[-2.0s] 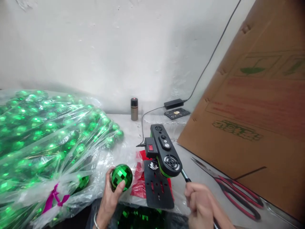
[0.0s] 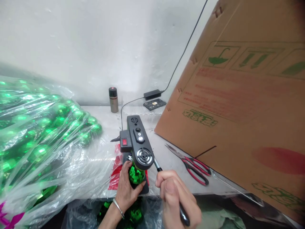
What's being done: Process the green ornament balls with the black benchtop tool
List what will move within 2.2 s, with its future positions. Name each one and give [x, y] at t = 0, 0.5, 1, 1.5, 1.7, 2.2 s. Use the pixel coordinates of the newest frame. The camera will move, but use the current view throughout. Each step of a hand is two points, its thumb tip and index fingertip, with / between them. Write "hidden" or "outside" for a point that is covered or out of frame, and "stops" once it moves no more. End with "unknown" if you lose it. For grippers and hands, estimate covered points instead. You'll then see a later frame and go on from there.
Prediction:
black and chrome lever handle of the benchtop tool: [172, 194] [168, 196] [167, 196] [167, 195] [167, 195] [165, 193]
right hand: [167, 178]/[161, 203] [166, 188]/[155, 202] [167, 190]/[157, 203] [164, 189]/[156, 202] [164, 188]/[156, 202] [164, 186]/[154, 199]

